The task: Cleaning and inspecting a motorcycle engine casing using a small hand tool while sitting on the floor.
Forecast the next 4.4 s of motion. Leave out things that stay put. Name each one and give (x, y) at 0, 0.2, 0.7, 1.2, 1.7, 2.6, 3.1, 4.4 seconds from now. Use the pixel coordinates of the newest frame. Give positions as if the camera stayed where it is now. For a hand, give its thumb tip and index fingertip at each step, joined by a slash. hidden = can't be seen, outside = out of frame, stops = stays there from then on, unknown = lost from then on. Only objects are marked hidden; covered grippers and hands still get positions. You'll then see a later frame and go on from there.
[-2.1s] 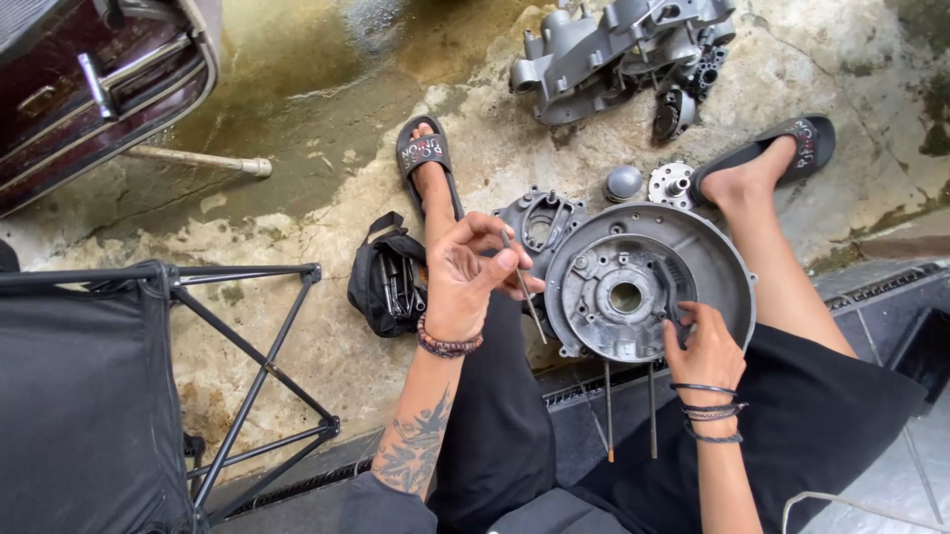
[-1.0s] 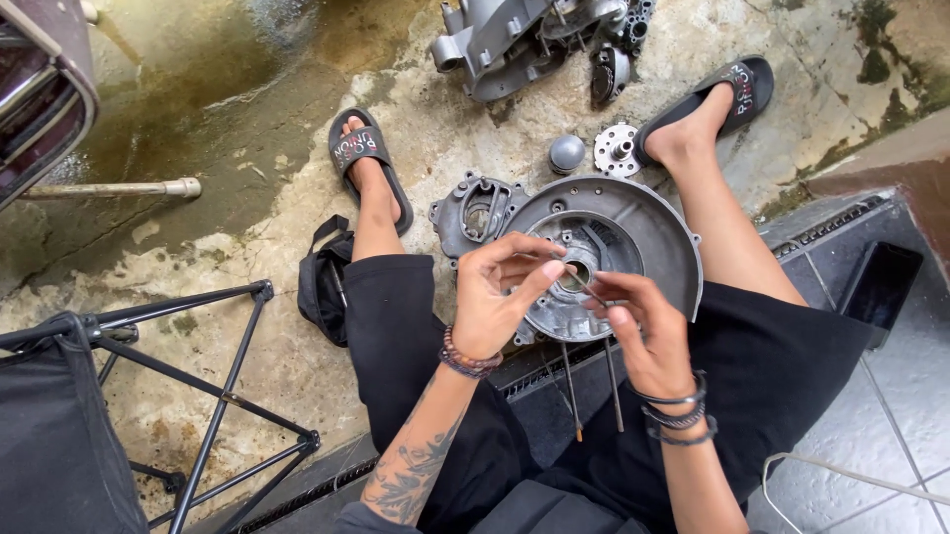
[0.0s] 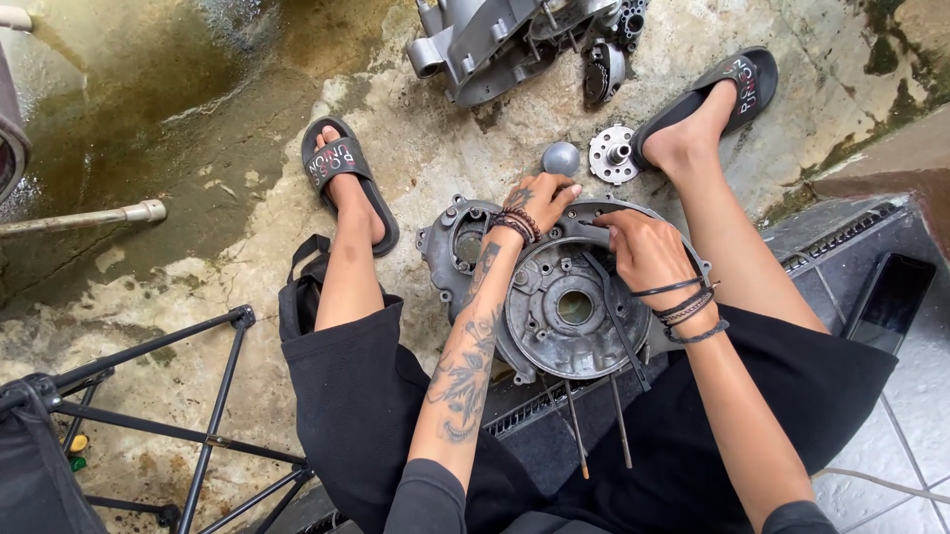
left hand: (578, 187)/(574, 185) (582, 193)/(584, 198) (580, 196)/(574, 200) (585, 194)/(578, 199) (581, 194)/(577, 199) (587, 195)/(585, 198) (593, 200)/(589, 202) (595, 175)/(596, 151)
right hand: (617, 228)/(598, 221) (611, 224)/(592, 216) (604, 221)/(605, 218) (605, 221)/(603, 220) (602, 223)/(597, 213) (602, 208)/(605, 213) (606, 217)/(609, 219) (624, 212)/(618, 210)

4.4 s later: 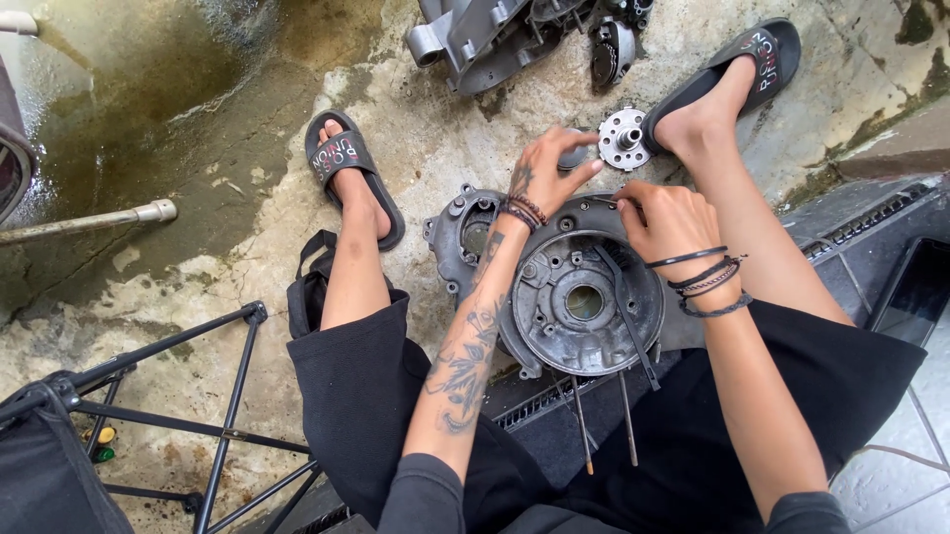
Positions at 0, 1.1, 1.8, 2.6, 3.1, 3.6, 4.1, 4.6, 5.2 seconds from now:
dark metal rod tool: (610, 200) (340, 310) hidden hidden hidden hidden hidden hidden hidden
thin silver pick: hidden hidden hidden outside (635, 87) (607, 200) stops
left hand: (601, 163)/(601, 138) (350, 325)/(347, 320) (408, 137)/(407, 115) (529, 9)/(521, 2) (592, 183)/(588, 141) (590, 194)/(592, 197) (591, 198)/(595, 202) (593, 196)/(595, 194) (593, 197)/(593, 204)
right hand: (629, 202)/(624, 200) (632, 255)/(627, 238) (595, 52)/(588, 43) (591, 84)/(581, 80) (632, 100)/(601, 89) (619, 222)/(623, 219) (619, 225)/(619, 222) stops

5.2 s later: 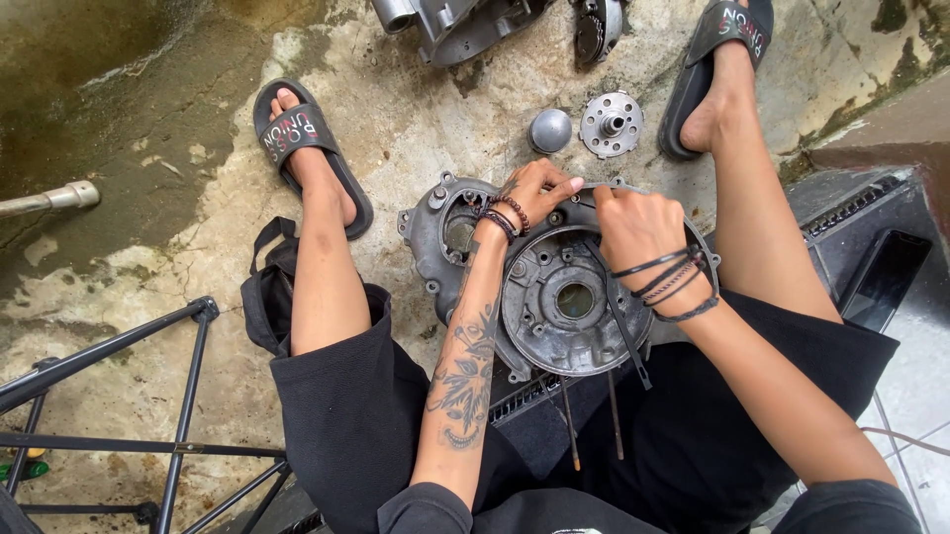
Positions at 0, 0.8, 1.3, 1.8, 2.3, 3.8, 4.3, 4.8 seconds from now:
thin silver pick: (595, 187) (611, 176) (600, 195) (591, 201) (588, 206) (629, 198) (637, 195) (594, 204)
right hand: (617, 212)/(610, 212) (626, 176)/(626, 166) (599, 195)/(597, 192) (588, 205)/(581, 211) (594, 213)/(585, 217) (610, 194)/(604, 190) (617, 192)/(611, 190) (592, 212)/(589, 205)

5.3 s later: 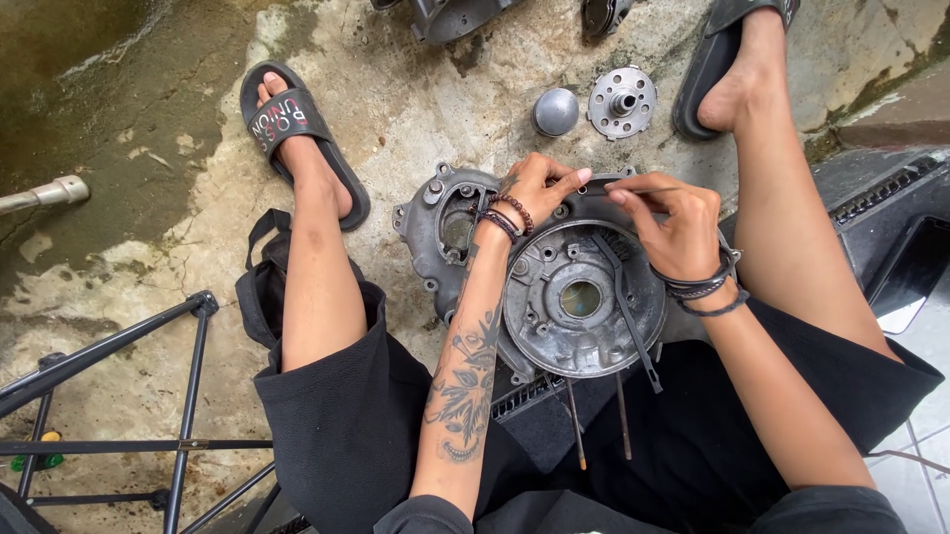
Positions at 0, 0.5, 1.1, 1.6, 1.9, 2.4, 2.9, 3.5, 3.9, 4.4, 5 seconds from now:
thin silver pick: (638, 191) (606, 195) (700, 150) (644, 208) (611, 210) (606, 195) (608, 189) (608, 198) (604, 202) (608, 189) (635, 180)
left hand: (588, 174)/(586, 183) (587, 176)/(585, 185) (598, 170)/(552, 191) (584, 177)/(583, 186) (584, 179)/(582, 187) (590, 176)/(590, 177) (590, 176)/(591, 174) (589, 177)/(590, 180) (590, 177)/(589, 178) (591, 174)/(591, 176) (626, 169)/(629, 146)
right hand: (615, 190)/(608, 191) (600, 192)/(595, 199) (680, 143)/(671, 141) (650, 211)/(640, 201) (635, 219)/(631, 216) (632, 209)/(628, 206) (624, 210)/(615, 207) (629, 211)/(622, 210) (625, 214)/(618, 210) (630, 217)/(616, 210) (647, 189)/(645, 186)

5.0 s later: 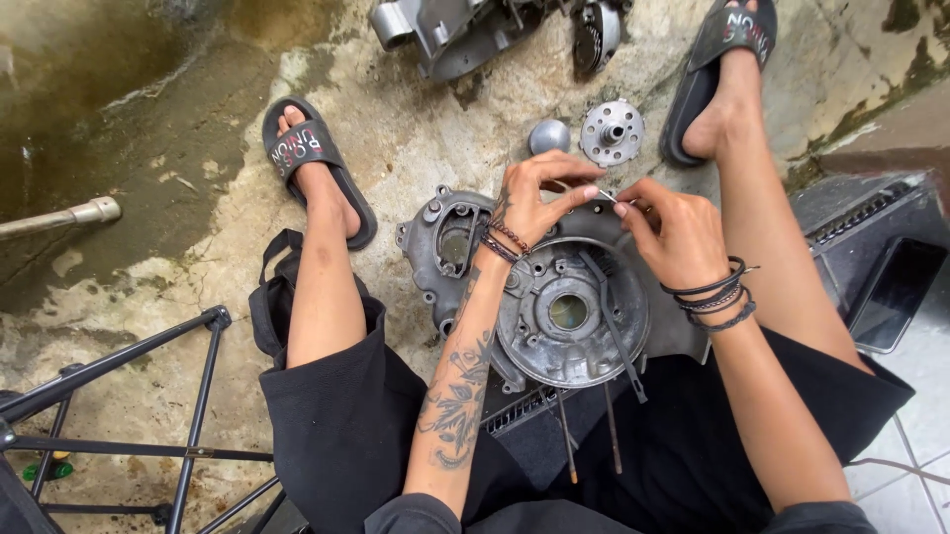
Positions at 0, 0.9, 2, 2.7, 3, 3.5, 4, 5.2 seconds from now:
black cleaning brush: (613, 326) (613, 326) (615, 293) (793, 389) (816, 356) hidden hidden hidden
thin silver pick: (612, 199) outside hidden hidden hidden hidden hidden hidden
left hand: (602, 189)/(605, 168) outside (533, 260)/(525, 235) (565, 326)/(542, 286) (571, 322)/(548, 282) (569, 325)/(545, 286) stops
right hand: (623, 208)/(621, 205) (643, 231)/(647, 210) (607, 315)/(608, 268) (749, 398)/(800, 372) (810, 374)/(833, 351) (626, 361)/(623, 322) (595, 318)/(588, 288) (607, 315)/(600, 282)

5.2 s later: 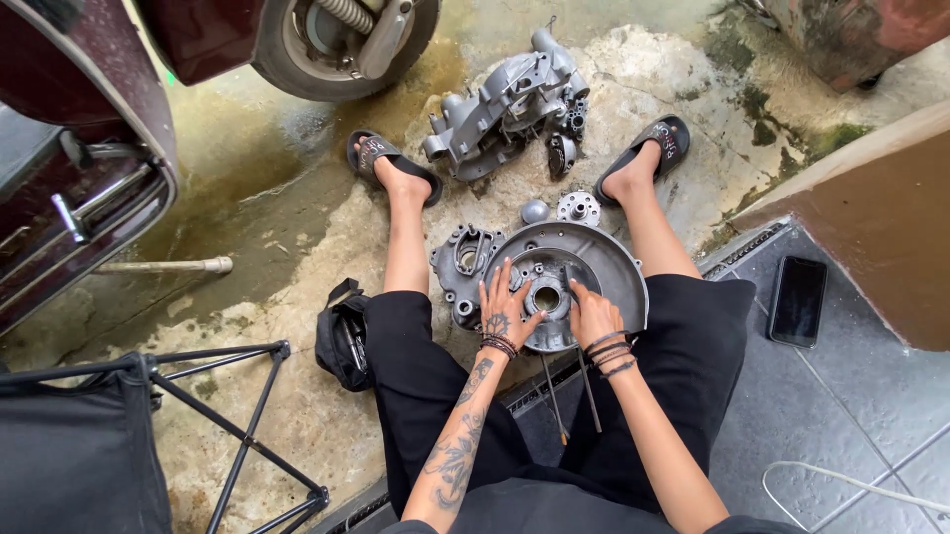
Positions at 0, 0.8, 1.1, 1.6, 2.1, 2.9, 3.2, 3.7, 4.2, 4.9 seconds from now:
black cleaning brush: hidden hidden hidden hidden hidden (547, 359) (563, 341) (546, 328) (560, 347) (522, 312)
left hand: (544, 311)/(529, 283) (513, 320)/(498, 285) (523, 312)/(518, 281) (525, 305)/(532, 276) (520, 310)/(522, 287) (547, 339)/(532, 300) (540, 334)/(534, 317) (482, 298)/(448, 295) stops
right hand: (576, 305)/(569, 284) (554, 372)/(554, 345) (580, 379)/(589, 370) (581, 364)/(567, 386) (579, 365)/(566, 386) (573, 362)/(587, 339) (568, 366)/(566, 333) (560, 342)/(544, 330) (573, 356)/(558, 345) (524, 328)/(514, 319)

